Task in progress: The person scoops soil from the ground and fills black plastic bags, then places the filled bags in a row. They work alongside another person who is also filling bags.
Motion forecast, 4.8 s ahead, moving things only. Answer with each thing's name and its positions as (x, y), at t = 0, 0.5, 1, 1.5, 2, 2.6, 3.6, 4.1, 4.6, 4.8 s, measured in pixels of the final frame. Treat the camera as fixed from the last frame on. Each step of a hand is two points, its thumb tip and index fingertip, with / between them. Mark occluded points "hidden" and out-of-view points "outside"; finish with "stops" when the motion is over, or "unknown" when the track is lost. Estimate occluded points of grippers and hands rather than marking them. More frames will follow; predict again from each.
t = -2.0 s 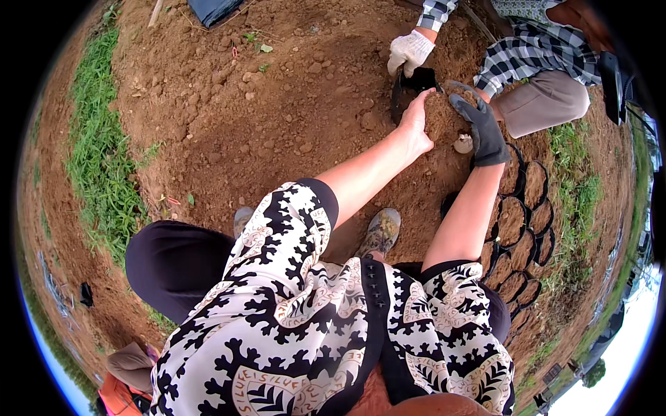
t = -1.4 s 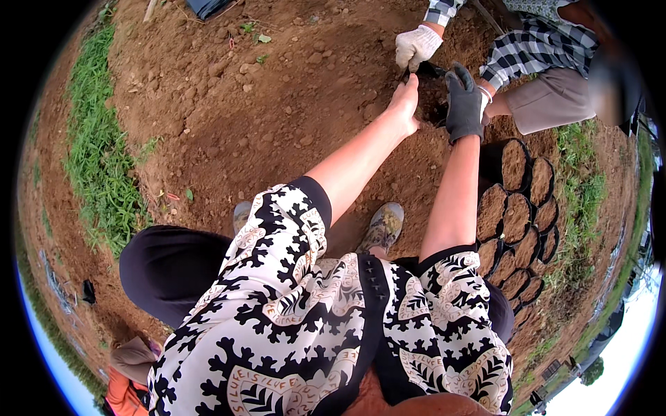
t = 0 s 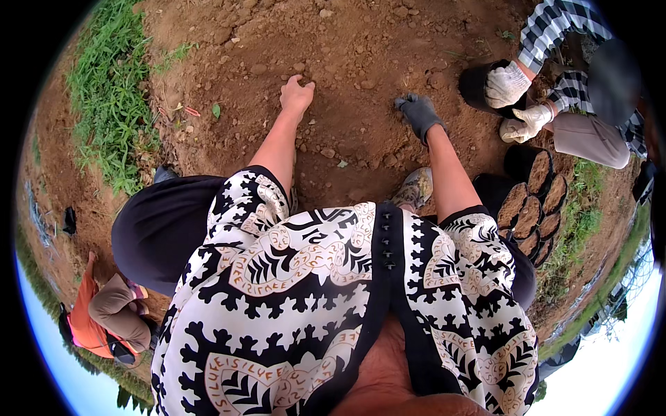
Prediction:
left hand: (313, 84)/(298, 78) (350, 78)/(337, 72) (344, 117)/(336, 131) (341, 119)/(357, 125) (477, 56)/(488, 69) (346, 89)/(335, 99) (353, 132)/(365, 143) (419, 77)/(428, 85) (500, 65)/(504, 72) (524, 62)/(527, 71)
right hand: (396, 101)/(399, 103) (413, 60)/(430, 47) (383, 88)/(399, 73) (350, 128)/(363, 116) (484, 70)/(488, 65) (446, 70)/(441, 66) (360, 142)/(367, 137) (431, 90)/(438, 80) (509, 79)/(507, 72) (531, 75)/(533, 70)

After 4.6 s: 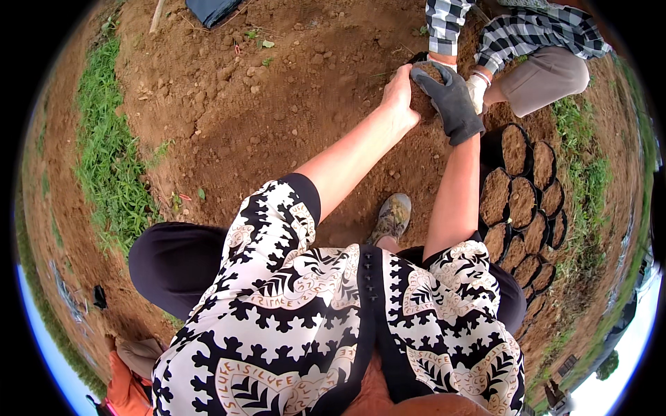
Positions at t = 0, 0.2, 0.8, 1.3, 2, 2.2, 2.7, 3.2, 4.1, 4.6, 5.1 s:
left hand: (408, 65)/(421, 69) (432, 47)/(445, 55) (268, 175)/(272, 189) (291, 171)/(305, 181) (307, 166)/(321, 165) (343, 107)/(358, 110) (339, 40)/(341, 45) (142, 151)/(148, 143) (134, 138)/(143, 121) (133, 144)/(142, 125) (135, 147)/(144, 133)
right hand: (417, 73)/(420, 67) (441, 56)/(448, 50) (329, 84)/(334, 79) (300, 147)/(310, 129) (308, 174)/(316, 166) (347, 116)/(364, 107) (470, 62)/(447, 56) (430, 130)/(443, 131) (307, 148)/(329, 135) (317, 202)/(319, 200) (289, 207)/(287, 209)

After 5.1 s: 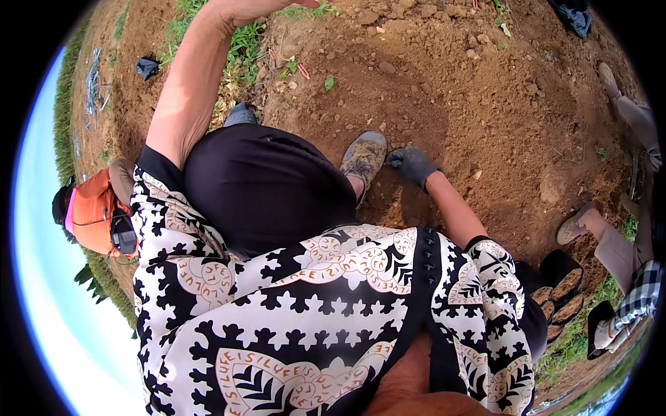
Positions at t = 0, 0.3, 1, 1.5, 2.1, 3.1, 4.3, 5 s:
left hand: outside outside (358, 86)/(358, 85) (331, 89)/(310, 82) (389, 83)/(380, 67) (301, 11)/outside (397, 78)/(363, 71) (423, 104)/(395, 78)
right hand: (395, 162)/(390, 160) (429, 100)/(428, 89) (458, 220)/(457, 211) (463, 224)/(464, 214) (438, 222)/(443, 209) (403, 154)/(414, 140) (571, 168)/(573, 182) (558, 121)/(552, 123)

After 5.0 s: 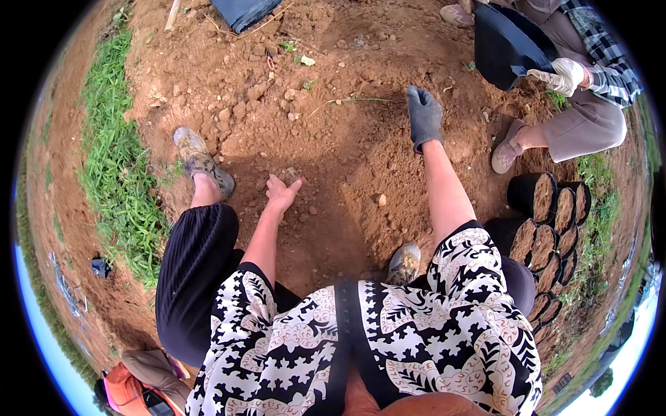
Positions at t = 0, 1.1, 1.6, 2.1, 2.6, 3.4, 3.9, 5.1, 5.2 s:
left hand: (302, 180)/(270, 175) (305, 139)/(305, 138) (127, 157)/(145, 150) (291, 154)/(270, 160) (307, 150)/(288, 162) (347, 92)/(356, 87) (419, 68)/(424, 83) (270, 142)/(280, 152) (271, 141)/(280, 153)
right hand: (410, 87)/(411, 92) (304, 160)/(307, 151) (397, 128)/(406, 126) (371, 119)/(396, 115) (337, 140)/(348, 147) (403, 89)/(390, 82) (463, 91)/(455, 85) (292, 99)/(311, 90) (291, 104)/(310, 97)

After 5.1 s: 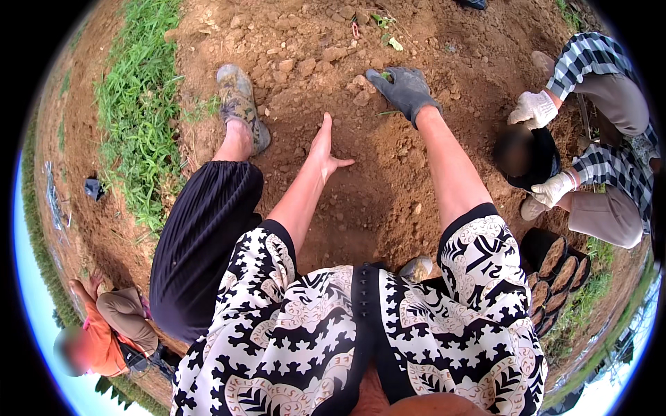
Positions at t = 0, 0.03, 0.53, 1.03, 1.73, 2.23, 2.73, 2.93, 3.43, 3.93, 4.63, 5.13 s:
left hand: (326, 113)/(328, 125) (327, 112)/(328, 125) (332, 148)/(352, 146) (477, 121)/(488, 125) (315, 168)/(305, 177) (344, 176)/(340, 186) (363, 167)/(385, 167) (437, 143)/(454, 148) (527, 129)/(513, 129) (351, 152)/(353, 153) (321, 196)/(315, 205) (359, 197)/(351, 212)
right hand: (368, 78)/(385, 75) (365, 83)/(382, 82) (354, 140)/(360, 141) (517, 128)/(505, 120) (443, 122)/(453, 114) (382, 158)/(394, 151) (382, 168)/(379, 162) (460, 146)/(448, 138) (560, 135)/(553, 122) (539, 151)/(544, 136) (459, 124)/(464, 113) (402, 191)/(420, 178)

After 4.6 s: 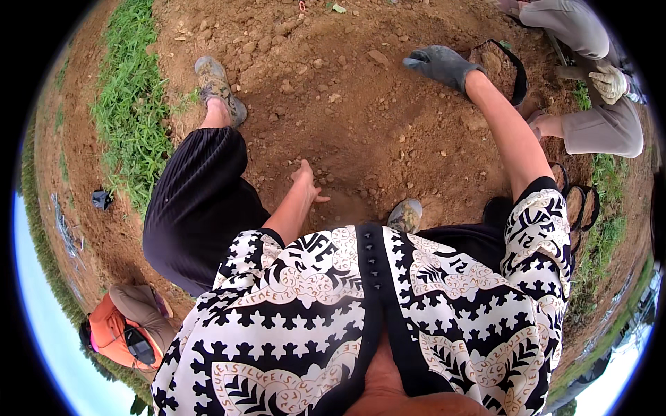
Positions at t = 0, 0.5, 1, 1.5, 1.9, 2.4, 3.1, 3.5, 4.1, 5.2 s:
left hand: (305, 157)/(303, 169) (341, 152)/(338, 170) (344, 147)/(360, 152) (388, 71)/(403, 77) (489, 43)/(481, 46) (459, 68)/(446, 73) (476, 63)/(465, 67) (473, 67)/(463, 73) (373, 40)/(370, 51) (323, 132)/(317, 133)
right hand: (414, 59)/(421, 52) (378, 136)/(396, 124) (350, 164)/(351, 154) (395, 84)/(408, 77) (511, 55)/(513, 44) (512, 72)/(515, 76) (523, 99)/(525, 102) (519, 79)/(528, 69) (491, 75)/(501, 58) (354, 126)/(372, 116)

